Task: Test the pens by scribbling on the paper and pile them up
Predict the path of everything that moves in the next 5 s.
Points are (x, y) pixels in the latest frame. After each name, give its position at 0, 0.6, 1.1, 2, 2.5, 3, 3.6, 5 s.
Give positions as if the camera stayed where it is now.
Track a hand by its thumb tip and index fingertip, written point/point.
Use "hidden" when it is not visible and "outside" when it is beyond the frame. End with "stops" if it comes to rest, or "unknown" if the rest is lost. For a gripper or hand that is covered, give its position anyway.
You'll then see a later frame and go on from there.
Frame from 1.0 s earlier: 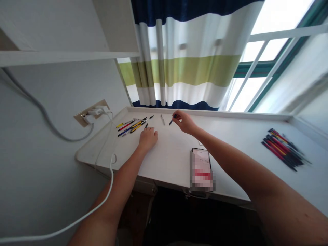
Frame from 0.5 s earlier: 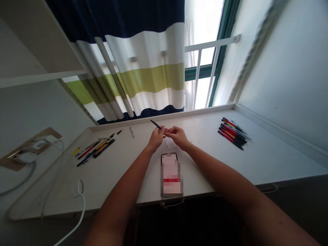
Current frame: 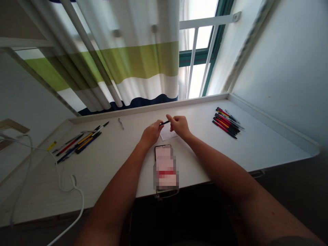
blue and black pen: (166, 122) (163, 121) (162, 123) (157, 122) (153, 123) (155, 123) (151, 128) (151, 128)
black pen front section: hidden hidden hidden (166, 120) (174, 115) (172, 122) (174, 122) hidden
left hand: (162, 126)/(164, 124) (157, 123)/(160, 124) (156, 124)/(159, 124) (153, 124)/(156, 124) (151, 124)/(155, 124) (151, 124)/(157, 125) (150, 128)/(152, 128) (148, 128)/(152, 126)
right hand: (165, 114)/(172, 126) (162, 121)/(168, 119) (164, 119)/(168, 121) (167, 117)/(170, 119) (174, 109)/(177, 115) (170, 116)/(174, 121) (177, 122)/(176, 122) (168, 127)/(168, 128)

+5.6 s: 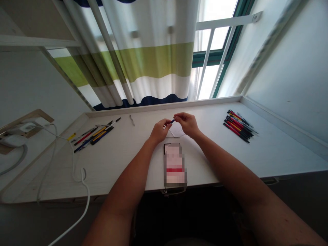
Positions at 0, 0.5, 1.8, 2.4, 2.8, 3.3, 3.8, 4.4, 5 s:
blue and black pen: (170, 122) (166, 120) (164, 130) (154, 124) (159, 127) (165, 130) stops
thin ink refill: (173, 137) (173, 137) (171, 132) (170, 132) (170, 132) (172, 130) stops
left hand: (171, 125)/(172, 123) (165, 123)/(167, 122) (167, 132)/(168, 133) (157, 125)/(158, 125) (163, 128)/(164, 128) (168, 130)/(168, 131) stops
right hand: (173, 116)/(173, 117) (173, 123)/(171, 124) (174, 130)/(172, 132) (196, 116)/(195, 116) (179, 124)/(176, 124) (178, 127)/(177, 129) (177, 127)/(176, 129) (175, 128)/(174, 130) (192, 124)/(186, 124)

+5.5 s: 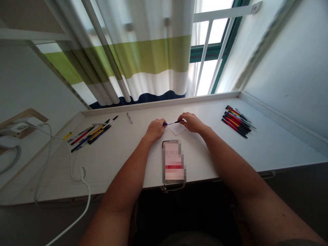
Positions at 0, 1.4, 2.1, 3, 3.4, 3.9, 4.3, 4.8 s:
blue and black pen: (166, 124) (158, 113) (161, 115) (170, 119) (170, 118) (170, 120) stops
black pen front section: (178, 122) (173, 118) (175, 116) hidden hidden hidden hidden hidden
thin ink refill: (171, 124) (168, 115) (168, 116) hidden hidden hidden hidden hidden
left hand: (165, 125)/(166, 125) (156, 116)/(159, 114) (159, 117)/(162, 116) (167, 121)/(170, 120) stops
right hand: (179, 121)/(177, 122) (174, 119)/(173, 118) (176, 117)/(174, 117) (174, 117)/(172, 120) (171, 118)/(174, 116) (172, 118)/(175, 124) stops

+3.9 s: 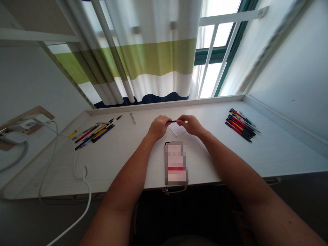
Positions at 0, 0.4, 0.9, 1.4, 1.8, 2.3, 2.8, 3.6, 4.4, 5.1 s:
blue and black pen: (173, 122) (173, 122) (174, 122) (174, 121) (163, 112) (168, 115) (203, 117) (189, 115) (190, 118) (187, 117)
left hand: (170, 123)/(172, 123) (169, 123)/(172, 123) (171, 124)/(173, 122) (171, 123)/(173, 123) (160, 109)/(161, 112) (168, 112)/(171, 115) (175, 129)/(175, 126) (172, 130)/(171, 125) (173, 132)/(173, 126) (173, 132)/(174, 127)
right hand: (175, 119)/(178, 125) (176, 120)/(179, 129) (177, 120)/(178, 127) (176, 119)/(178, 125) (171, 122)/(169, 122) (176, 115)/(175, 110) (211, 96)/(205, 110) (206, 99)/(189, 111) (179, 118)/(181, 123) (177, 121)/(180, 125)

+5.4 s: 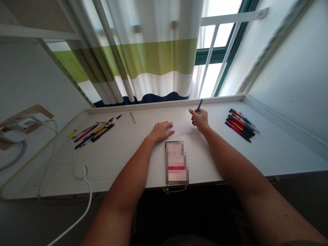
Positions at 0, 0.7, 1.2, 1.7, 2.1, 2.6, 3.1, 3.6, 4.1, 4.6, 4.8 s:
blue and black pen: (197, 111) (205, 120) (229, 126) hidden hidden hidden hidden hidden hidden hidden hidden
blue and black pen: hidden hidden hidden hidden hidden hidden (100, 138) (118, 128) (185, 126) (183, 121) (181, 120)
bunch of red and dark pens: (241, 125) (241, 125) (241, 125) (244, 118) (244, 117) (242, 123) stops
left hand: (173, 131)/(174, 126) (173, 131)/(174, 126) (182, 127)/(183, 120) (242, 133)/(238, 128) (240, 131)/(238, 121) (136, 129)/(139, 126) (95, 143)/(99, 140) (107, 126)/(111, 129) (170, 128)/(171, 124) (172, 129)/(173, 124) (171, 126)/(171, 123)
right hand: (188, 110)/(190, 112) (204, 125)/(202, 121) (228, 129)/(229, 127) (233, 127)/(239, 122) (235, 122)/(242, 118) (152, 132)/(151, 130) (105, 137)/(102, 136) (115, 132)/(116, 130) (180, 120)/(184, 126) (180, 120)/(181, 121) (182, 118)/(180, 120)

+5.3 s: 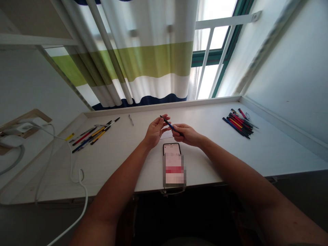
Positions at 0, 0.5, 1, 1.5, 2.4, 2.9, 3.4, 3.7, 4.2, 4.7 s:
blue and black pen: (172, 127) (170, 125) (172, 127) (173, 127) (185, 122) (182, 130) (181, 130) (182, 130) (187, 130) (183, 130)
black pen front section: hidden hidden hidden (155, 117) (167, 130) (156, 128) (155, 128) (155, 128) (154, 128) hidden
thin ink refill: hidden hidden hidden (166, 124) (170, 134) stops
left hand: (164, 117)/(168, 117) (166, 118)/(166, 119) (166, 118)/(165, 119) (154, 113)/(155, 115) (172, 133)/(170, 132) (154, 127)/(152, 127) (165, 134)/(164, 135) (157, 127)/(157, 128) (151, 126)/(151, 125) (164, 133)/(163, 123)
right hand: (172, 125)/(171, 131) (171, 126)/(172, 130) (171, 125)/(173, 131) (171, 129)/(170, 130) (185, 122)/(180, 122) (177, 130)/(174, 128) (177, 130)/(176, 133) (180, 125)/(178, 127) (194, 121)/(191, 120) (175, 131)/(177, 122)

